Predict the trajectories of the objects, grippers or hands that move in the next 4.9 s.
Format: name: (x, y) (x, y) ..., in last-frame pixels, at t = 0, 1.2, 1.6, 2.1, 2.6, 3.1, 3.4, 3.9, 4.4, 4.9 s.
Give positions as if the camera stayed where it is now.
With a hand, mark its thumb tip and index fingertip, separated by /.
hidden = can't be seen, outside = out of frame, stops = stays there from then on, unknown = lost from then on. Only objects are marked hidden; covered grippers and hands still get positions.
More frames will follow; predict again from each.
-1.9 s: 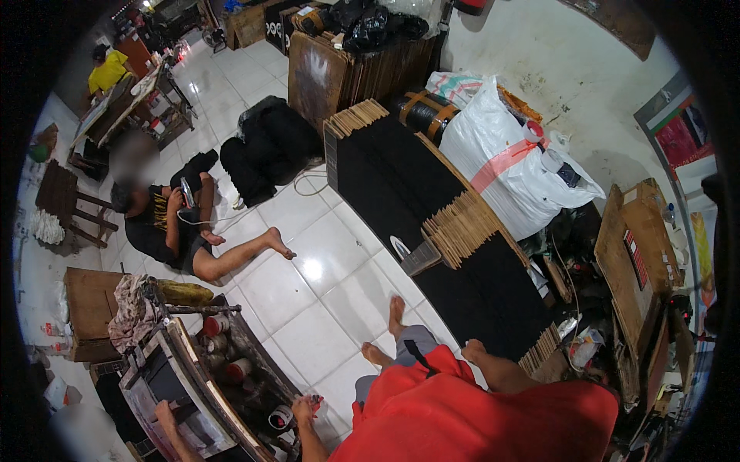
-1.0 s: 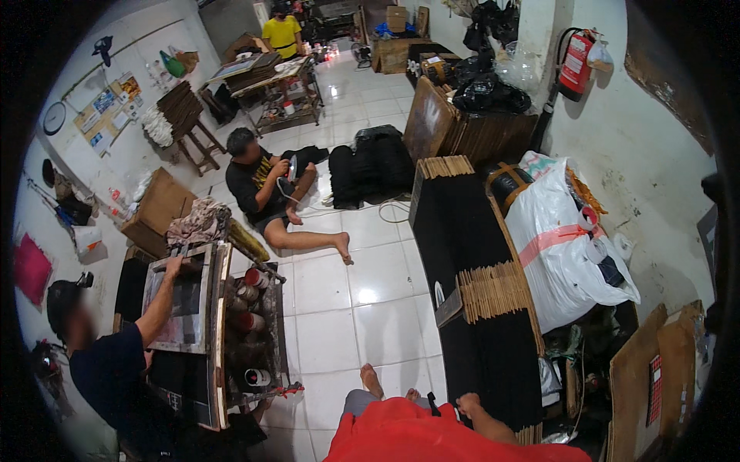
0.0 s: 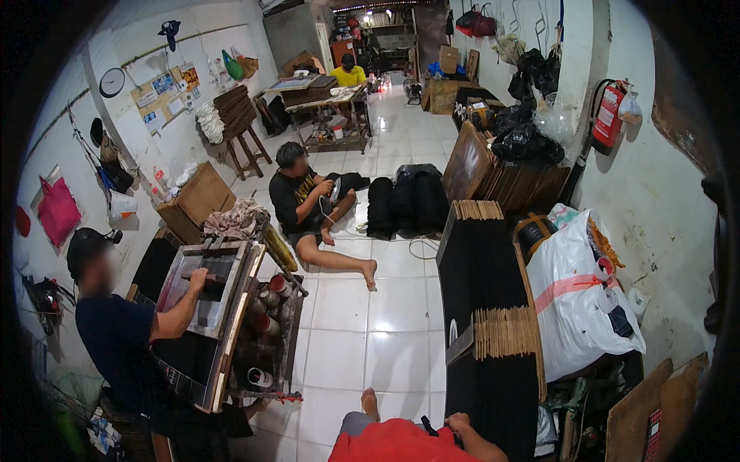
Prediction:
board with black printed fabric: (194, 341) (194, 341) (194, 341) (194, 341) (194, 341) (192, 316) (193, 313) (264, 323) (349, 294) (371, 372)
left hand: (327, 430)/(328, 437) (284, 428)/(284, 431) (278, 423)/(279, 426) (271, 429)/(272, 432) (229, 425)/(232, 426) (193, 410)/(195, 413) (193, 407)/(195, 411) (199, 351)/(192, 344) (220, 191)/(218, 192) (288, 299)/(278, 284)
right hand: (445, 419)/(447, 423) (404, 409)/(407, 406) (402, 422)/(403, 424) (402, 415)/(404, 415) (366, 396)/(370, 393) (222, 327)/(224, 328) (222, 324)/(221, 322) (312, 375)/(313, 361) (407, 444)/(413, 415) outside

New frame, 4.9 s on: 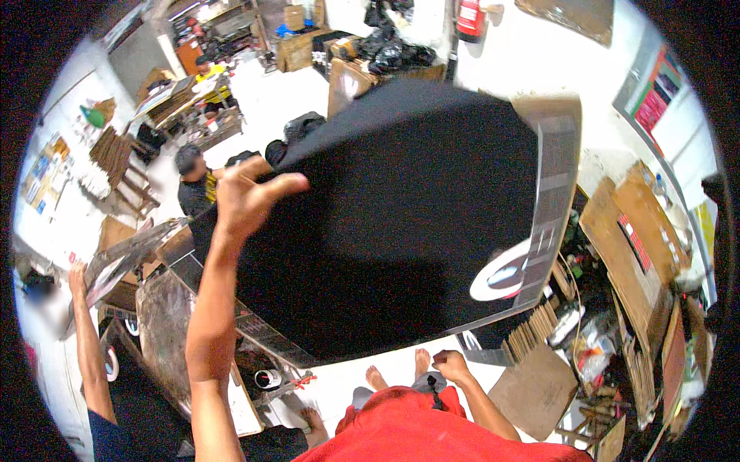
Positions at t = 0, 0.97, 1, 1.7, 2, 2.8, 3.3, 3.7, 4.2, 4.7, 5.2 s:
board with black printed fabric: (393, 225) (408, 308) (410, 308) (444, 303) (443, 297) (456, 294) (454, 288) (447, 283) stops
left hand: (299, 183)/(278, 183) (356, 363)/(346, 353) (358, 378)/(348, 368) (372, 397)/(361, 397) (378, 413)/(368, 414) (383, 408)/(375, 410) (385, 406)/(378, 408) (368, 391)/(362, 392) (332, 381)/(329, 381) (342, 382)/(342, 385) (371, 368)/(370, 371)
right hand: (433, 356)/(432, 357) (427, 312)/(426, 307) (431, 311)/(429, 307) (459, 304)/(460, 302) (459, 297)/(460, 296) (472, 287)/(474, 284) (471, 285)/(475, 280) (461, 340)/(462, 334) (456, 372)/(461, 369) (455, 346)/(460, 346) (450, 288)/(451, 291)

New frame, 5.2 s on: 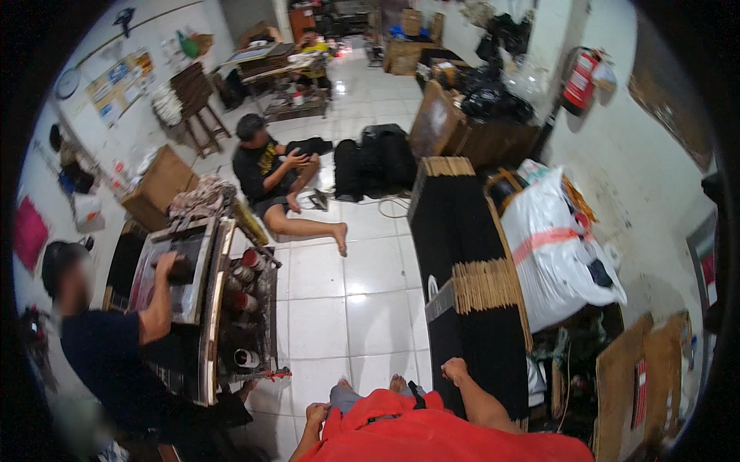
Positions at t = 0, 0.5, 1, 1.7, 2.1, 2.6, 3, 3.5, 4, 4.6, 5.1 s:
board with black printed fabric: (179, 331) (179, 331) (179, 331) (181, 313) (170, 302) (231, 306) (327, 241) (368, 180) (346, 241) (363, 274) (413, 262)
left hand: (330, 405)/(328, 406) (331, 403)/(331, 407) (330, 400)/(330, 405) (207, 407)/(210, 410) (188, 404)/(192, 410) (178, 365)/(171, 366) (209, 229)/(196, 221) (232, 109)/(224, 127) (330, 217)/(309, 206) (326, 281)/(322, 265) (305, 374)/(297, 371)
right hand: (441, 368)/(441, 371) (429, 376)/(431, 375) (432, 368)/(431, 371) (322, 349)/(325, 350) (198, 306)/(197, 306) (284, 328)/(283, 320) (398, 338)/(392, 318) (416, 340)/(409, 326) (376, 268)/(374, 241) (383, 278)/(389, 274) (426, 271)/(432, 267)

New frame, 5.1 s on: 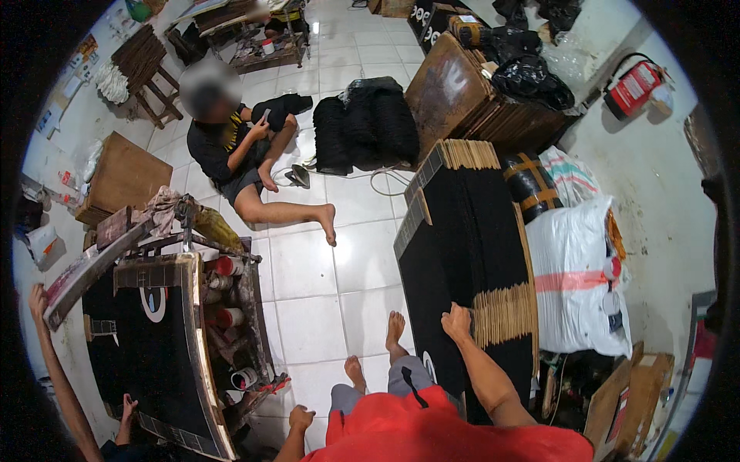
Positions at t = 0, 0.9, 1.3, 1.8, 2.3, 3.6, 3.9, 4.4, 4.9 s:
board with black printed fabric: (430, 295) (434, 241) (435, 241) (435, 238) (434, 244) stops
board with black printed fabric: (160, 352) (160, 352) (160, 352) (160, 352) (160, 352) (160, 352) (160, 352) (160, 352) (167, 374)
left hand: (316, 413)/(306, 408) (344, 414)/(340, 414) (341, 411)/(338, 412) (338, 409)/(335, 411) (327, 381)/(324, 381) (344, 427)/(343, 429) (343, 437)/(339, 438) (319, 415)/(322, 419) (252, 440)/(254, 440)
right hand: (448, 313)/(454, 305) (451, 237)/(455, 235) (453, 240)/(458, 238) (453, 239)/(458, 236) (436, 332)/(443, 324) (449, 406)/(450, 407) (442, 397)/(443, 398) (421, 390)/(424, 393) (394, 385)/(396, 381)

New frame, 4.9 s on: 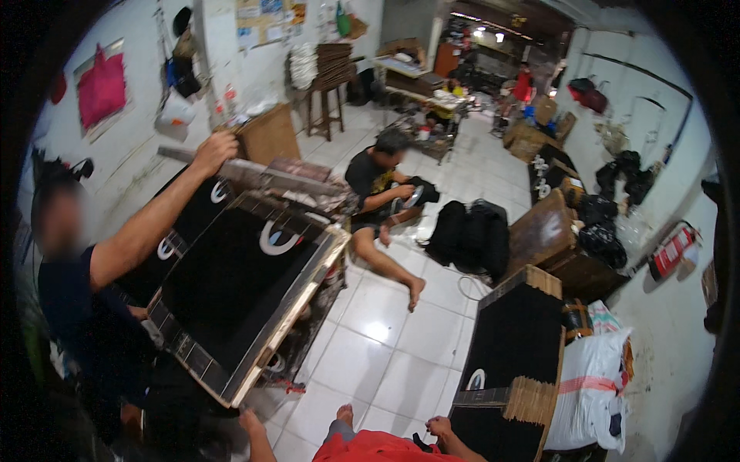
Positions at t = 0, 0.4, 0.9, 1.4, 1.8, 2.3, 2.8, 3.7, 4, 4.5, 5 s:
board with black printed fabric: (237, 295) (236, 284) (254, 291) (424, 367) (514, 359) (505, 411) (436, 455) outside (464, 461) (473, 454) (480, 453)
left hand: (252, 408)/(250, 409) (209, 395)/(205, 396) (188, 391)/(178, 390) (324, 345)/(316, 330) (497, 237)/(463, 214) (521, 384)/(509, 360) outside/(459, 461) (294, 456)/(289, 452) outside/(317, 457) outside outside
right hand: (425, 425)/(427, 423) (286, 338)/(289, 335) (307, 349)/(305, 342) (449, 461)/(451, 454) outside outside outside outside outside outside outside

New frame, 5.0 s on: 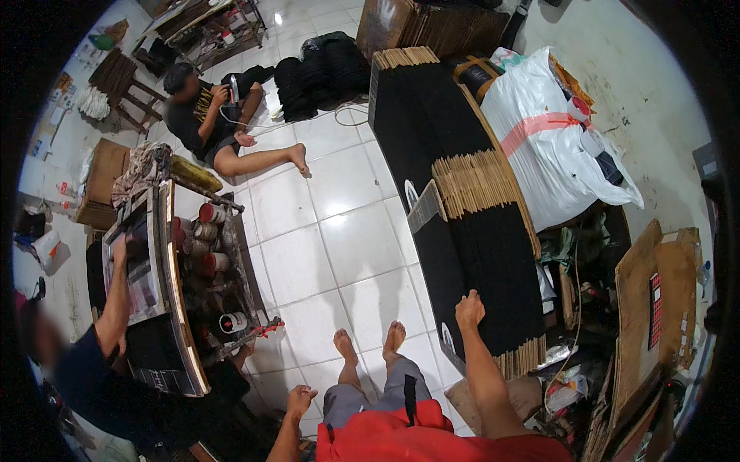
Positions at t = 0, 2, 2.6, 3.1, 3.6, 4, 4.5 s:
board with black printed fabric: (443, 281) (436, 257) stops
board with black printed fabric: (153, 327) (153, 327) (153, 327) (153, 327) (153, 327) (134, 315) (130, 315)
left hand: (317, 393)/(310, 391) (293, 377)/(295, 381) (262, 341)/(264, 344) (284, 361)/(288, 365) (243, 396)/(245, 397) (193, 398)/(195, 402) (176, 411)/(179, 413)
right hand: (466, 297)/(471, 294) (330, 283)/(328, 266) (399, 316)/(404, 313) (393, 281)/(394, 278) (370, 288)/(372, 286) (209, 322)/(212, 314) (165, 308)/(164, 306)

